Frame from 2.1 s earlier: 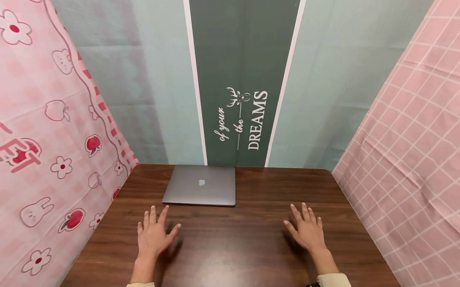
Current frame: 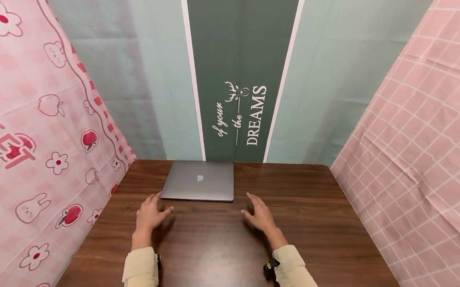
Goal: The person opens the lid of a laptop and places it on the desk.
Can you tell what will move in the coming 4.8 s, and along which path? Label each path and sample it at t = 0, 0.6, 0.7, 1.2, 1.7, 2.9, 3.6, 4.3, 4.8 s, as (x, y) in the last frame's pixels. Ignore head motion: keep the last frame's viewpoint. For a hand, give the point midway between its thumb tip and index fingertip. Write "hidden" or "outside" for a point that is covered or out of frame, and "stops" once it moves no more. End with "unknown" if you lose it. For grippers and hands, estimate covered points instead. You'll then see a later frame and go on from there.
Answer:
right hand: (249, 204) (242, 197) (241, 197) (235, 195) (234, 198) (233, 196) (235, 194) (237, 193) (239, 192)

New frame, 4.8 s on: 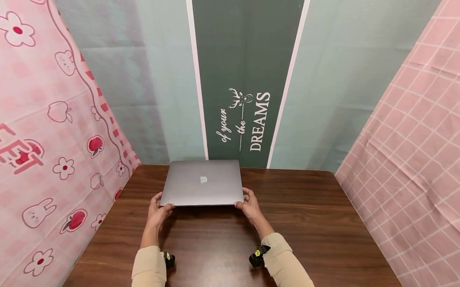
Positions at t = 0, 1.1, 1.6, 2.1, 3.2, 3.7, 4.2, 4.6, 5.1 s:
gray laptop: (203, 183) (218, 193) (225, 198) (234, 201) (236, 208) stops
left hand: (169, 201) (182, 215) (189, 219) (199, 220) (204, 224) (205, 225) (206, 230) stops
right hand: (243, 198) (262, 212) (270, 219) (280, 224) (282, 226) (282, 227) (279, 232) stops

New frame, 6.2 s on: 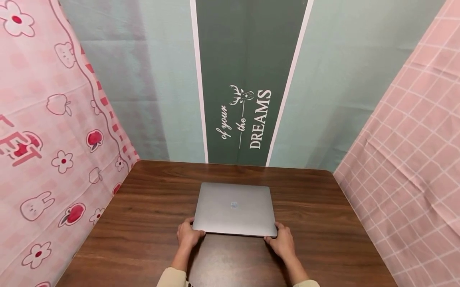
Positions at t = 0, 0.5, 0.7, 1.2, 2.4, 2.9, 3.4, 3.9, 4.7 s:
right hand: (277, 234) (266, 228) (261, 227) (247, 229) (233, 230) (233, 228) (235, 226) (237, 224) (236, 211)

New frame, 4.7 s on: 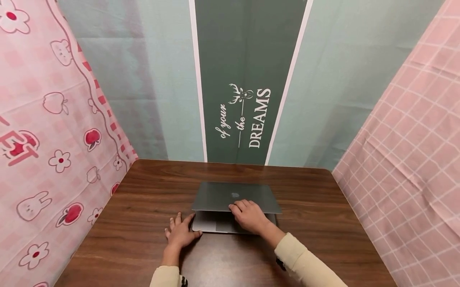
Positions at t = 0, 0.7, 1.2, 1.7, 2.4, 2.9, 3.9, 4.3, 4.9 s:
gray laptop: (235, 206) (235, 206) (236, 206) (236, 205) (235, 199) (236, 196) (235, 192) (235, 190) (235, 188)
right hand: (236, 210) (237, 202) (237, 195) (240, 184) (242, 171) (243, 164) (244, 152) (243, 149) (244, 146)

